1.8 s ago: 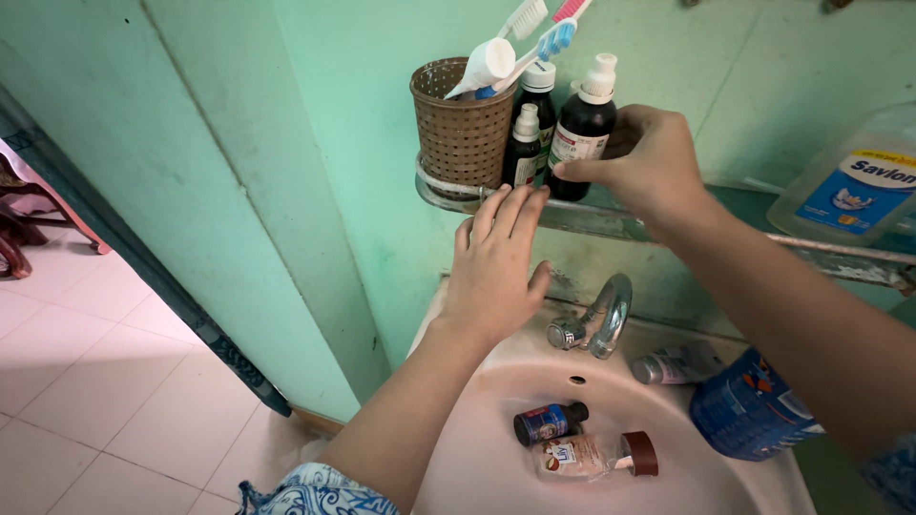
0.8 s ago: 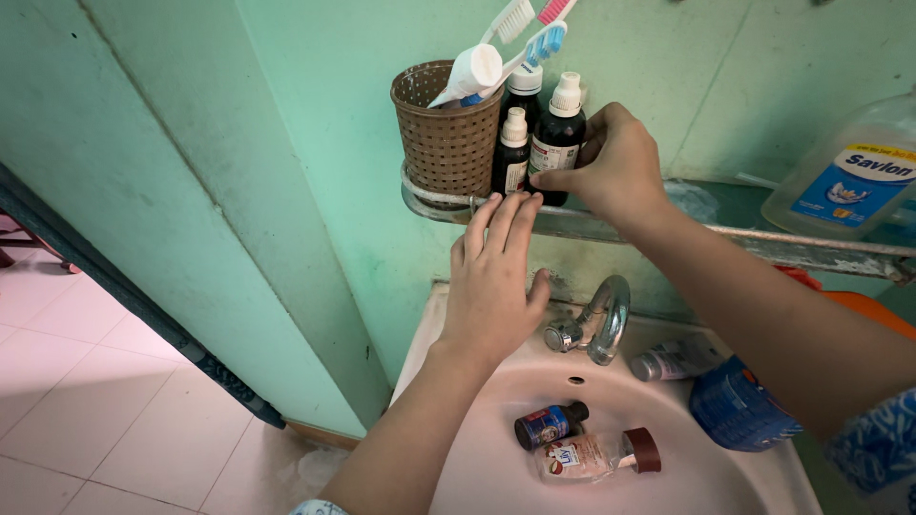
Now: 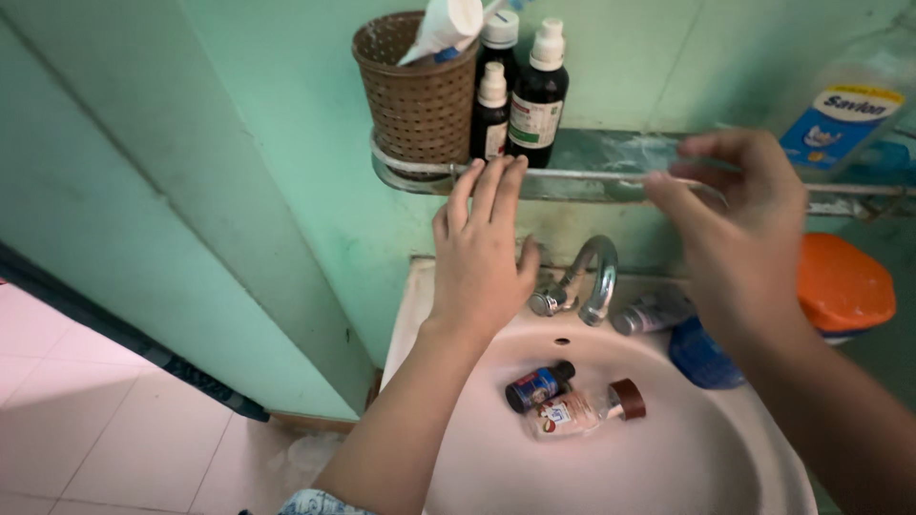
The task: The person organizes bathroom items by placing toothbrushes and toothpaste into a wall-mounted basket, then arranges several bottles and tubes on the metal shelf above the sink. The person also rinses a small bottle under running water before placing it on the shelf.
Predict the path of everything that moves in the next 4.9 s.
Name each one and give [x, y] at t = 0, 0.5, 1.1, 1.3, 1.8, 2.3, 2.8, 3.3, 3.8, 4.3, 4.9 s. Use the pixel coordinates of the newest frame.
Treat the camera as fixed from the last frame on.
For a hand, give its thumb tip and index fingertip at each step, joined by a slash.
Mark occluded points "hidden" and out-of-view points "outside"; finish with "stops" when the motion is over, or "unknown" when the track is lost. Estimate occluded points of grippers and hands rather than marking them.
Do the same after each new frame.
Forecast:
black bottle with blue label: [538, 386] [538, 386] [538, 386] [541, 377] [538, 383] [533, 380] [532, 378] [606, 387] [612, 419] [594, 407] [596, 410]
left hand: [527, 243]/[516, 160] [547, 276]/[549, 207] [524, 384]/[510, 363] [525, 385]/[512, 368] [521, 395]/[516, 376] [523, 413]/[512, 390] [535, 417]/[518, 395] [574, 317]/[556, 289] [574, 367]/[575, 344] [552, 362]/[549, 344] [555, 341]/[531, 363]
right hand: [654, 179]/[688, 147] [594, 409]/[599, 401] [565, 369]/[573, 370] [560, 377]/[574, 375] [547, 383]/[569, 373] [539, 389]/[569, 360] [532, 388]/[539, 368] [594, 401]/[583, 351] [598, 446]/[592, 378] [569, 448]/[581, 370] [571, 440]/[598, 365]

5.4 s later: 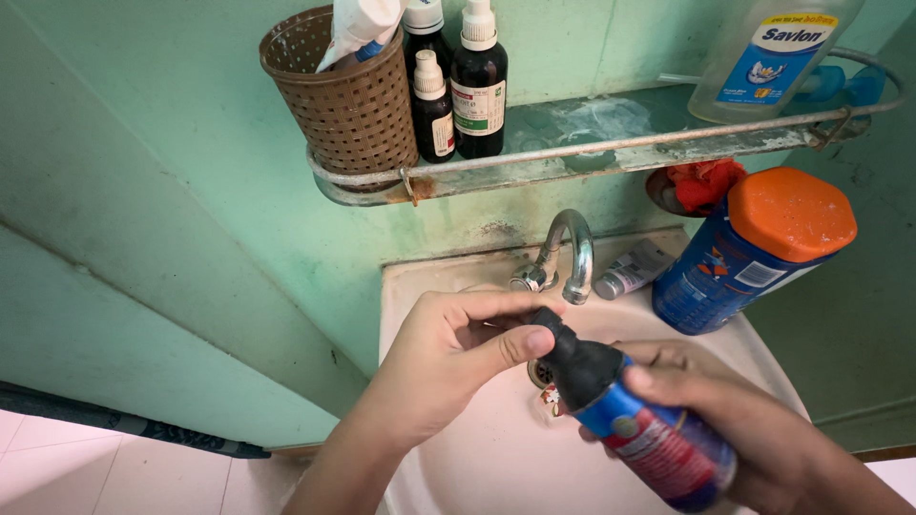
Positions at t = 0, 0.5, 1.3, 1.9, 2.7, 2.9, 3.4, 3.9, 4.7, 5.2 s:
black bottle with blue label: [637, 418] [626, 394] [623, 404] [610, 393] [611, 390] [615, 401] [613, 406] [607, 410] [599, 397] [612, 405]
left hand: [542, 339]/[557, 315] [534, 322]/[540, 327] [530, 330]/[544, 319] [536, 313]/[532, 322] [525, 320]/[533, 326] [527, 337]/[539, 318] [534, 331]/[523, 360] [537, 344]/[539, 350] [536, 326]/[495, 392] [549, 329]/[504, 383]
right hand: [626, 374]/[585, 384] [607, 401]/[603, 360] [606, 411]/[590, 363] [589, 409]/[582, 352] [590, 404]/[585, 342] [592, 401]/[586, 360] [591, 419]/[580, 364] [585, 434]/[576, 367] [581, 452]/[579, 355] [594, 445]/[588, 353]

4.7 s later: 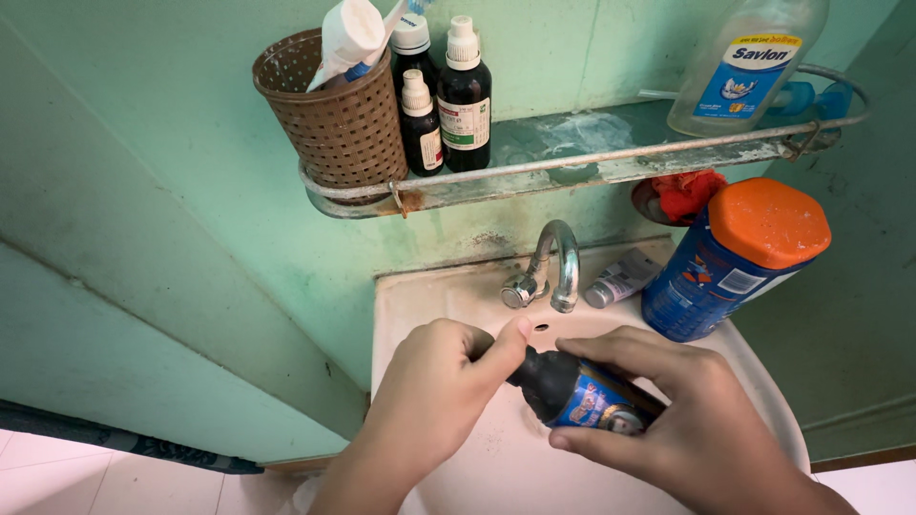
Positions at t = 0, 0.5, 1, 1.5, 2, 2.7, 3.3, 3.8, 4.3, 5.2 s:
black bottle with blue label: [584, 398] [596, 405] [678, 186] outside [513, 66] [515, 63] [519, 78] stops
left hand: [523, 329]/[485, 395] [535, 332]/[493, 386] [478, 201]/[473, 235] [482, 227]/[449, 151] [473, 222]/[452, 154] [472, 223]/[456, 156] [469, 233]/[455, 161] [471, 233]/[457, 162] [524, 299]/[475, 242] [518, 306]/[504, 282]
right hand: [568, 451]/[565, 358] [580, 445]/[575, 357] [673, 225]/[682, 137] outside [515, 83]/[527, 42] [510, 75]/[534, 29] [686, 190]/[696, 174] [631, 350]/[629, 321] [593, 308]/[599, 260] [598, 306]/[582, 275]

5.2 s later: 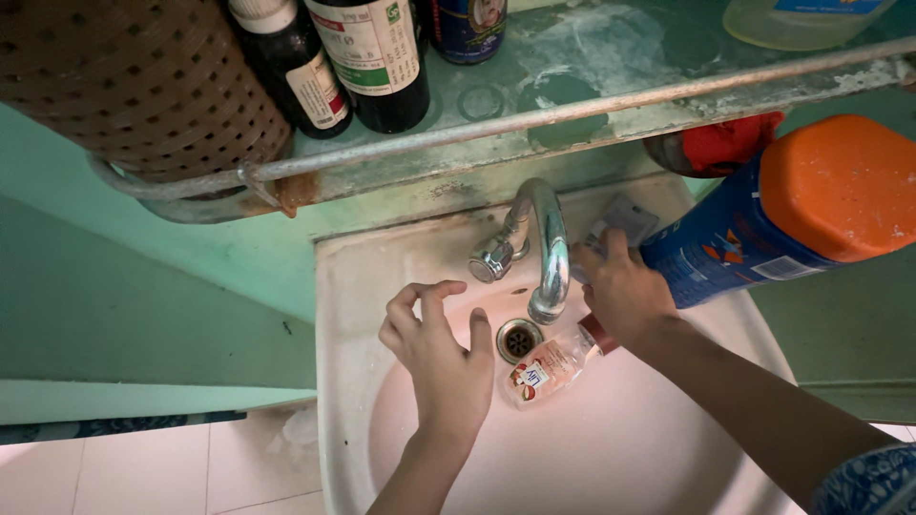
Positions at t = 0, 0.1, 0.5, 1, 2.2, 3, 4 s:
pink L'Oreal tube: [618, 233] [619, 231] [633, 232] [660, 319] outside [864, 485] outside
left hand: [482, 322]/[462, 289] [483, 322]/[463, 288] [461, 324]/[438, 293] [500, 371]/[478, 341] outside/[736, 502] outside/[642, 507] outside/[605, 432]
right hand: [593, 293]/[575, 251] [597, 295]/[573, 251] [612, 288]/[609, 251] [654, 386]/[701, 343] outside [814, 489]/[788, 420] [914, 429]/[864, 381]

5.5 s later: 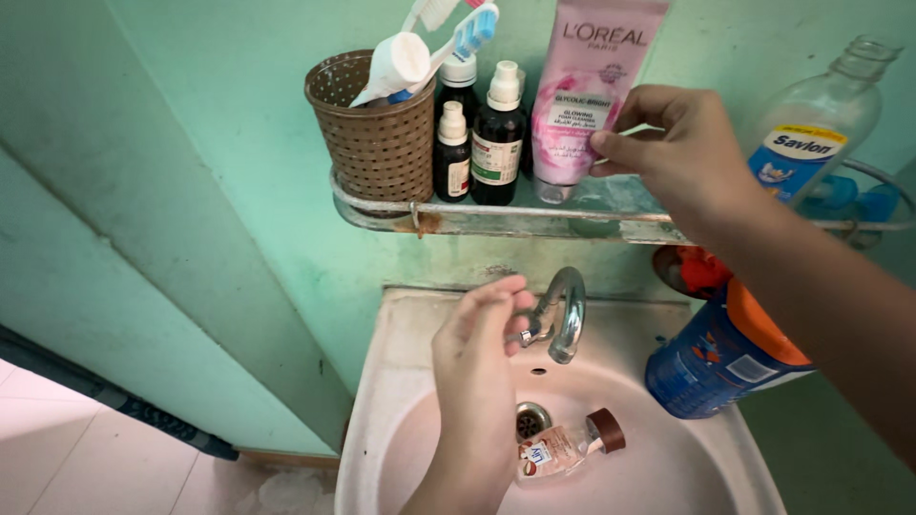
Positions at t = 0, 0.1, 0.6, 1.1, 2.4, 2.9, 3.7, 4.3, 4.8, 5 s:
pink L'Oreal tube: [587, 93] [578, 105] [577, 111] [571, 112] [615, 85] [622, 88] [625, 91] [612, 175] stops
left hand: [502, 300]/[519, 284] [480, 309]/[498, 294] [445, 345]/[468, 330] [438, 355]/[459, 344] [435, 363]/[456, 357] [438, 367]/[459, 361] [441, 379]/[462, 370] [467, 405]/[488, 395] [533, 441]/[527, 433] [544, 426]/[533, 419]
right hand: [594, 136]/[591, 134] [587, 145]/[586, 142] [583, 149]/[582, 148] [580, 148]/[584, 144] [625, 117]/[627, 116] [631, 124]/[631, 120] [633, 126]/[634, 123] [717, 210]/[743, 170] [647, 462]/[643, 428] [624, 463]/[609, 410]

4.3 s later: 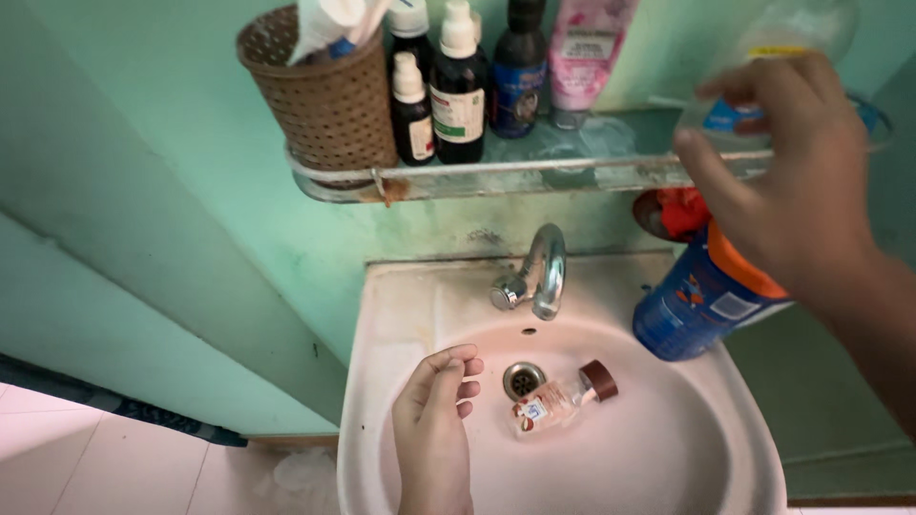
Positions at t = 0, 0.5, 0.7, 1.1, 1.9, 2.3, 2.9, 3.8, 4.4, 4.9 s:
chrome tap knob: [507, 293] [507, 293] [507, 293] [507, 293] [509, 274] [512, 282] stops
left hand: [453, 366]/[474, 354] [525, 395]/[519, 387] [536, 380]/[525, 374] [539, 355]/[531, 364] [520, 302]/[501, 267] [523, 327]/[522, 345] [516, 349]/[524, 347] [507, 348]/[512, 347] [490, 339]/[524, 335] [521, 340]/[533, 353]
right hand: [690, 139]/[715, 91] [635, 402]/[630, 371] [615, 406]/[598, 358] [607, 387]/[579, 342] [599, 406]/[574, 350] [558, 349]/[548, 343] [527, 355]/[521, 348] [519, 355]/[510, 356] [536, 338]/[518, 342] [536, 379]/[542, 408]

